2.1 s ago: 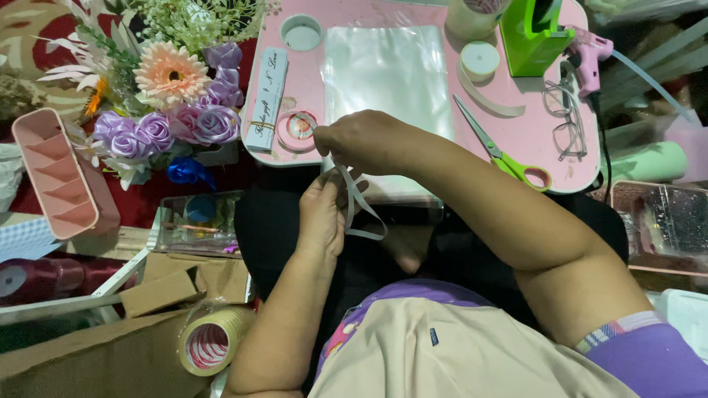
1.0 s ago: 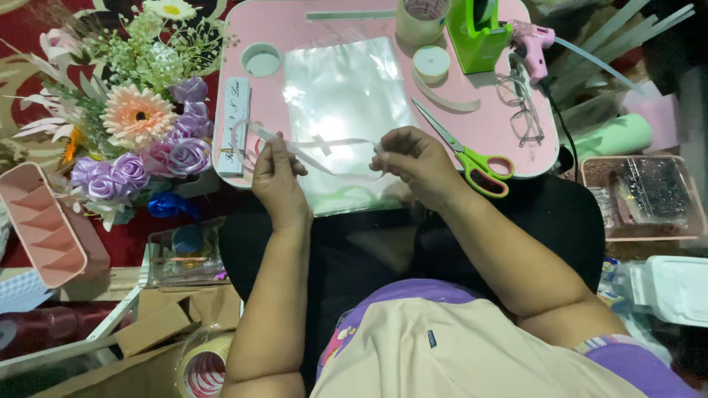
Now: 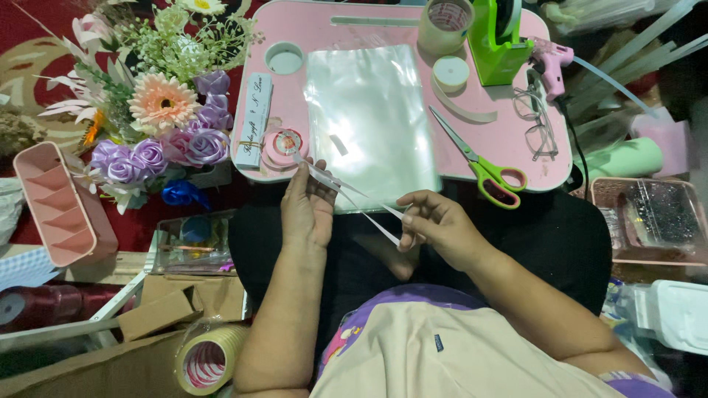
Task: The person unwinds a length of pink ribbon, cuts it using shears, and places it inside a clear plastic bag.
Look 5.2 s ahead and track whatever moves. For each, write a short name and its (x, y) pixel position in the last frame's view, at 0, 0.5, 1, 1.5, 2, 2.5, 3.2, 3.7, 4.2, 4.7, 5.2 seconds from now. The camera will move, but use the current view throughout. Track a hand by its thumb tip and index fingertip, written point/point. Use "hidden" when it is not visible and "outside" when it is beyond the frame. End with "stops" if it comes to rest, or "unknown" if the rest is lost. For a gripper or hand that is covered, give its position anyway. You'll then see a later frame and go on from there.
pale pink ribbon length: (360, 201) (364, 192) (367, 205) (369, 214) (366, 218) (369, 226) (343, 251) (348, 264) (318, 260) (303, 259) (324, 252)
left hand: (305, 164)/(310, 159) (310, 166)/(315, 161) (305, 163)/(310, 157) (306, 165)/(310, 158) (304, 164)/(306, 159) (306, 169)/(311, 165) (331, 233)/(337, 229) (341, 259)/(342, 259) (310, 248)/(313, 247) (296, 246)/(298, 246) (317, 237)/(322, 236)
right hand: (403, 223)/(397, 202) (396, 214)/(398, 213) (406, 224)/(405, 222) (412, 240)/(411, 242) (415, 256)/(412, 258) (425, 251)/(421, 247) (481, 202)/(484, 189) (469, 203)/(471, 193) (491, 187)/(503, 176) (491, 187)/(505, 179) (507, 183)/(522, 170)

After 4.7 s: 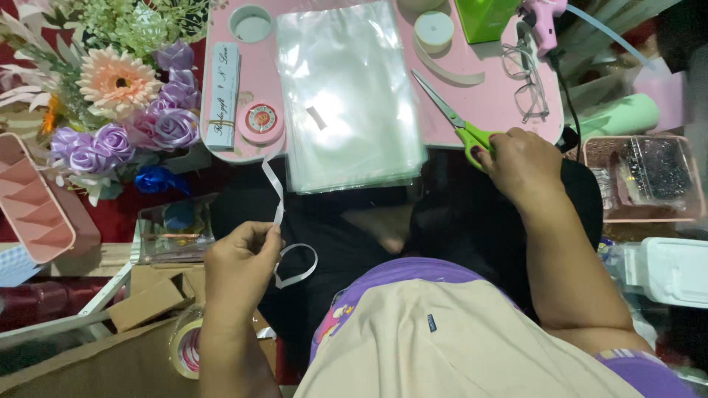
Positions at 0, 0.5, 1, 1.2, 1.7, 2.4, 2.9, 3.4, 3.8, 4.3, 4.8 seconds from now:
pale pink ribbon length: (283, 243) (306, 235) (309, 239) (314, 231) (316, 231) (316, 229) (321, 228) (318, 228) (319, 226) (321, 229) (324, 230)
green-handled scissors: (464, 128) (473, 127) (471, 137) (470, 139) (471, 149) (467, 159) (469, 176) (425, 207) (406, 227) (379, 235) (359, 232)
left hand: (275, 231)/(277, 230) (297, 219)/(302, 218) (304, 212)/(307, 218) (307, 213)/(310, 215) (311, 217)/(314, 210) (309, 214)/(310, 206) (312, 216)/(315, 205) (310, 215)/(311, 210) (312, 211)/(313, 204) (317, 218)/(320, 212) (316, 224)/(322, 221)
right hand: (479, 154)/(493, 145) (496, 149)/(510, 134) (496, 170)/(519, 131) (498, 173)/(517, 138) (487, 179)/(489, 152) (484, 185)/(479, 179) (479, 205)/(468, 208) (425, 255)/(431, 238) (423, 265)/(420, 251) (403, 264)/(406, 261) (384, 261)/(383, 262)

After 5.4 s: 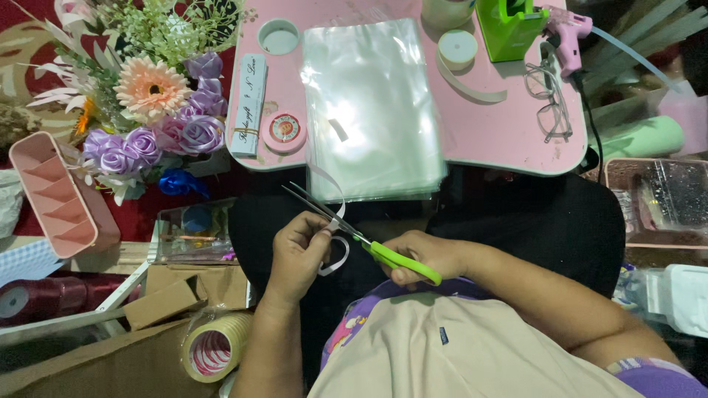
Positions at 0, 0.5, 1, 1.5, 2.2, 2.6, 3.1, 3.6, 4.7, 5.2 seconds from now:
pale pink ribbon length: (338, 241) (331, 256) (332, 254) (335, 256) (337, 258) (338, 262) (338, 263) (337, 264) (340, 266) (335, 258)
left hand: (328, 233)/(334, 231) (328, 231)/(334, 226) (331, 225)/(335, 224) (334, 227)/(338, 225) (334, 227)/(338, 229) (339, 230)/(342, 230) (337, 230)/(341, 232) (338, 233)/(342, 233) (345, 237)/(348, 238) (334, 233)/(338, 234)
right hand: (388, 274)/(394, 275) (385, 280)/(394, 281) (386, 280)/(393, 283) (386, 276)/(391, 278) (388, 283)/(394, 284) (389, 280)/(393, 281) (388, 281)/(398, 281) (385, 278)/(395, 279) (390, 284)/(391, 280) (394, 304)/(398, 273)

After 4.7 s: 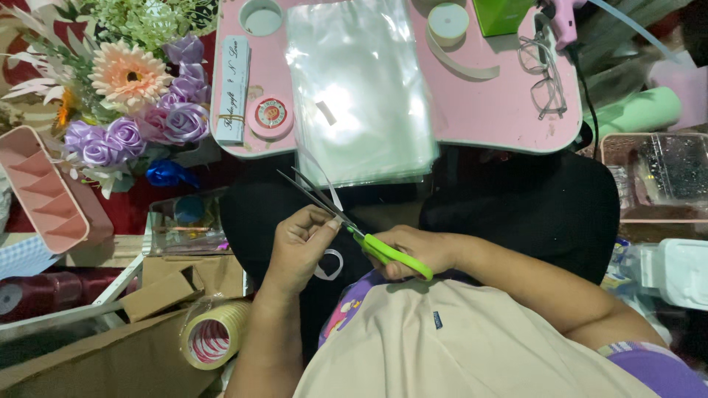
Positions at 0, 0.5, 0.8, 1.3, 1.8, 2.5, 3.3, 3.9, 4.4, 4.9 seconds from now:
pale pink ribbon length: (331, 252) (326, 245) (329, 248) (336, 248) (349, 236) (370, 216) (383, 183) (422, 169) (452, 169) (499, 181)
green-handled scissors: (358, 234) (366, 233) (366, 226) (367, 218) (414, 172) (462, 155) (515, 140) (588, 123) (646, 132) (617, 127)
left hand: (336, 223)/(339, 224) (323, 219)/(328, 220) (333, 220)/(339, 220) (336, 216)/(341, 220) (288, 171)/(296, 167) (257, 159)/(265, 153) (272, 159)/(279, 154) (303, 167)/(308, 169) (332, 196)/(331, 197) (414, 234)/(395, 190)
right hand: (382, 269)/(383, 265) (386, 289)/(391, 257) (382, 287)/(396, 248) (380, 268)/(401, 248) (386, 241)/(389, 211) (415, 207)/(421, 187) (468, 186)/(475, 172) (542, 164)/(537, 145) (566, 147)/(582, 143) (532, 174)/(547, 160)

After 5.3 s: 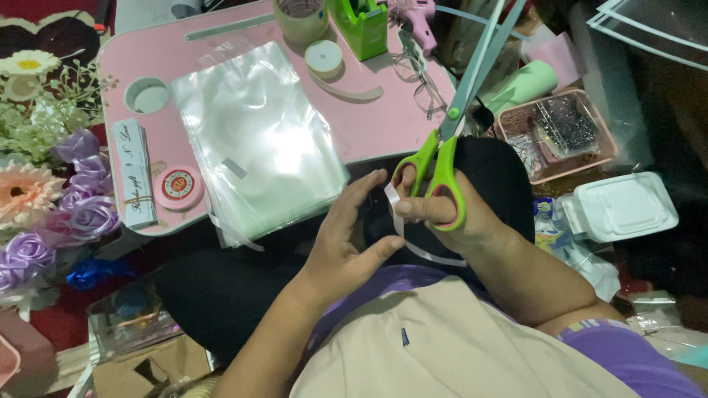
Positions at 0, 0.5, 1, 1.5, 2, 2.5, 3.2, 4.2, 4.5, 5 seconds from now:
pale pink ribbon length: (405, 234) (390, 199) (402, 231) (389, 227) (406, 195) (419, 178) (424, 173) (416, 223) (418, 222) (366, 240)
green-handled scissors: (450, 124) (448, 124) (451, 125) (448, 118) (530, 81) (560, 74) (562, 74) (475, 118) (466, 124) (428, 178)
left hand: (404, 241)/(378, 175) (392, 210)/(386, 195) (386, 202)/(379, 198) (395, 212)/(389, 191) (395, 222)/(407, 215) (396, 222)/(404, 206) (392, 223)/(399, 208) (393, 202)/(400, 180) (404, 206)/(405, 203) (334, 183)/(339, 191)
right hand: (394, 203)/(401, 180) (387, 200)/(396, 177) (385, 194)/(397, 172) (381, 180)/(395, 160) (445, 119)/(468, 108) (471, 105)/(493, 96) (471, 107)/(494, 97) (404, 188)/(421, 162) (398, 193)/(412, 168) (442, 246)/(401, 222)

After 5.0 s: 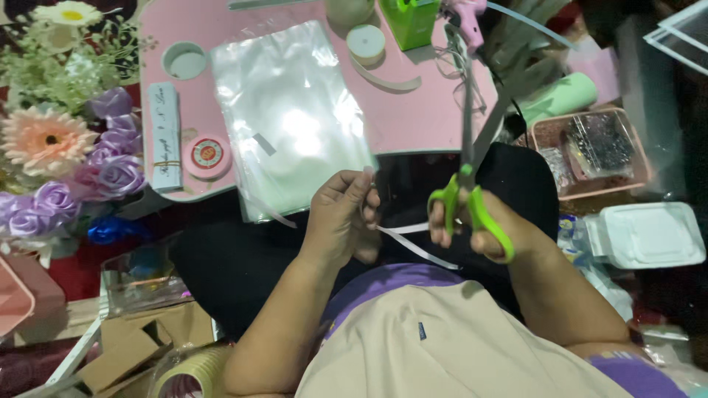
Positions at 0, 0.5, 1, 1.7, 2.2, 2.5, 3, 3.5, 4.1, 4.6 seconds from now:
pale pink ribbon length: (393, 232) (367, 245) (365, 246) (363, 264) (361, 265) (362, 263) (369, 265) (365, 268) (359, 271) (364, 275)
green-handled scissors: (467, 177) (416, 239) (414, 236) (411, 240) (410, 241) (408, 238) (415, 238) (413, 241) stops
left hand: (368, 171)/(371, 180) (338, 171)/(346, 178) (336, 173)/(344, 182) (373, 205)/(375, 208) (367, 210)/(369, 212) (374, 214)/(376, 218) (385, 220)/(390, 222) (385, 222)/(389, 228) (380, 221)/(382, 228) (384, 226)/(386, 231)
right hand: (474, 248)/(431, 219) (475, 287)/(429, 277) (467, 280)/(422, 274) (463, 284)/(419, 280) (463, 285)/(420, 280) (463, 284)/(419, 279) (472, 282)/(425, 278) (467, 284)/(432, 279) (473, 283)/(428, 282) (477, 288)/(426, 283)

